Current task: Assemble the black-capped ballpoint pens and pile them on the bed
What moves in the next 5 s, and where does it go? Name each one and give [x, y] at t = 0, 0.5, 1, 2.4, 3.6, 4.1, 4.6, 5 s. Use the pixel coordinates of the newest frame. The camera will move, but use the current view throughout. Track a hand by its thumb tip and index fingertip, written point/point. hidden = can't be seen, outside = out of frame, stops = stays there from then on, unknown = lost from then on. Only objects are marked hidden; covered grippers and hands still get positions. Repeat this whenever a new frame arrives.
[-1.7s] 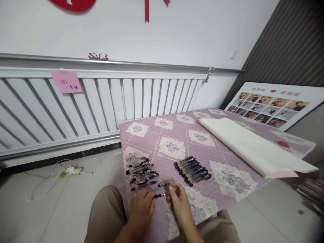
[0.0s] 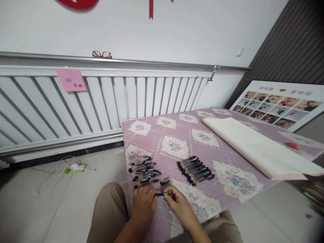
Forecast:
black ballpoint pen: [158, 194] [158, 195] [158, 194] [154, 190] [152, 187] [153, 185] [146, 188] [146, 188]
black ballpoint pen: [204, 180] [204, 180] [204, 180] [204, 180] [209, 178] [202, 188] [172, 191] [171, 192]
clear pen cap with black clip: [211, 177] [211, 177] [211, 177] [211, 177] [214, 176] [211, 185] [179, 187] [176, 193]
left hand: [154, 196]/[157, 196] [154, 196]/[157, 196] [154, 196]/[157, 195] [151, 192]/[153, 190] [151, 190]/[154, 185] [153, 188]/[156, 184] [160, 206]/[162, 208] [168, 204]/[169, 194]
right hand: [165, 195]/[165, 194] [165, 192]/[166, 198] [164, 190]/[168, 200] [163, 184]/[161, 183] [199, 185]/[196, 180] [198, 195]/[192, 188] [183, 192]/[177, 183] [182, 197]/[174, 191]

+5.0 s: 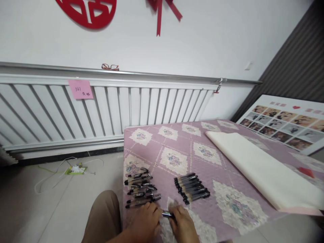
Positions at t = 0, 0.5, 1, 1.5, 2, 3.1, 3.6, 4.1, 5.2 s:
black ballpoint pen: [163, 213] [153, 214] stops
clear pen cap with black clip: [169, 215] [161, 213] [161, 214] [166, 213] [164, 205] [157, 209] stops
left hand: [159, 225]/[161, 214] [149, 217]/[151, 216] [152, 218]/[152, 219] [154, 218]/[154, 217] [150, 219]/[153, 217] stops
right hand: [174, 219]/[167, 211] [161, 214]/[161, 210] [162, 211]/[161, 214] [166, 209]/[164, 212] [165, 207]/[166, 201] [161, 211]/[164, 223] [161, 213]/[161, 207] [161, 215]/[161, 219] [161, 213]/[163, 219]

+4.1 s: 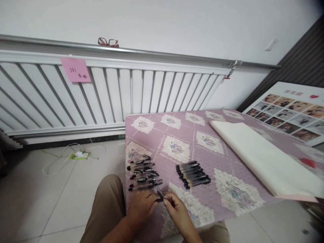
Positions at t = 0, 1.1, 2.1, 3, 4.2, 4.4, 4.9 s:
black ballpoint pen: [157, 200] [157, 200] [157, 199] [145, 197] [145, 191] stops
clear pen cap with black clip: [160, 194] [160, 194] [160, 194] [163, 196] [155, 189] stops
left hand: [154, 201]/[156, 202] [154, 201]/[156, 201] [156, 200]/[160, 194] [152, 197]/[153, 198] [146, 191]/[148, 192] [145, 191]/[149, 186] [144, 193]/[151, 186]
right hand: [165, 199]/[164, 202] [165, 198]/[166, 203] [164, 200]/[162, 201] [164, 194]/[162, 189] [160, 191]/[153, 189] [159, 193]/[151, 190] [201, 188]/[199, 180]

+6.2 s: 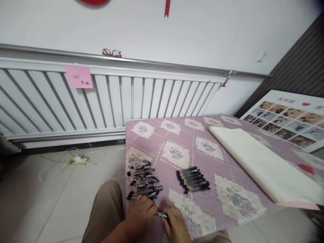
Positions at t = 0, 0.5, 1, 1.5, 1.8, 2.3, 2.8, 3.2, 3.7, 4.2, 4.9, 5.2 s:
black ballpoint pen: [156, 213] [155, 208] [156, 207] [156, 208] [156, 209] [156, 209] [156, 208] [156, 208] [156, 208] [155, 207] stops
clear pen cap with black clip: [164, 216] [161, 210] [168, 207] [171, 197] [172, 199] [172, 199] [172, 199] [172, 199] [172, 199] [170, 198] [163, 200] [161, 200]
left hand: [157, 213]/[155, 210] [153, 208]/[152, 208] stops
right hand: [166, 217]/[161, 213] [163, 208]/[161, 210] [171, 206]/[169, 205] [173, 204]/[171, 203] [163, 206]/[162, 216] [162, 211]/[160, 210] [162, 211]/[160, 205] [163, 210]/[162, 210] [163, 211]/[162, 210] [170, 204]/[170, 204] [166, 203]/[160, 201] [164, 203]/[157, 200]

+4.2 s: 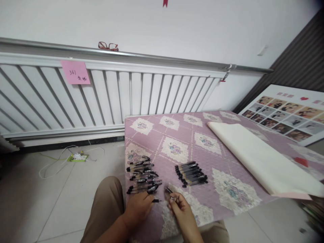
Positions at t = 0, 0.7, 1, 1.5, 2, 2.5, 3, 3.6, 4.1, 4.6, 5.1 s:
clear pen cap with black clip: [169, 192] [163, 194] [160, 194] [169, 192] [160, 191] [161, 190] hidden hidden hidden hidden hidden
left hand: [150, 202]/[152, 201] [152, 200]/[152, 200] [151, 201]/[151, 199] [150, 198]/[151, 198] [149, 195]/[151, 195] [148, 197]/[153, 195] [150, 199]/[154, 192] [138, 200]/[139, 173] [139, 192]/[142, 169] [141, 189]/[144, 167] [140, 183]/[143, 164]
right hand: [170, 197]/[169, 197] [165, 197]/[160, 195] [163, 197]/[157, 194] [173, 195]/[168, 189] [164, 194]/[158, 186] [168, 193]/[165, 191] [160, 200]/[164, 183] [153, 204]/[155, 178] [148, 195]/[148, 172] [147, 190]/[147, 168] [147, 185]/[146, 165]

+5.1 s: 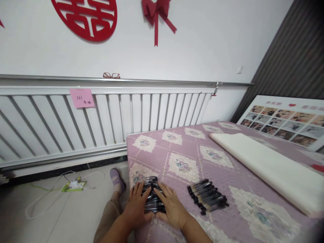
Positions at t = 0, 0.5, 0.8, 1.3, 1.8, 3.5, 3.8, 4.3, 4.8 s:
pile of black pens: [152, 196] [151, 188] [153, 181] [154, 180] [155, 181] [154, 184] stops
black ballpoint pen: [215, 209] [215, 209] [215, 209] [215, 209] [215, 209] [217, 217] [214, 218] [182, 226] [177, 228]
left hand: [149, 215]/[150, 188] [149, 204]/[150, 181] [151, 195]/[152, 176] [149, 191]/[150, 173] [151, 190]/[150, 174] unknown
right hand: [158, 216]/[154, 189] [156, 204]/[153, 182] [156, 196]/[154, 176] [156, 196]/[157, 173] [161, 201]/[161, 178] [233, 221]/[224, 209] [232, 225]/[222, 217] [195, 232]/[192, 231] [183, 234]/[181, 229]

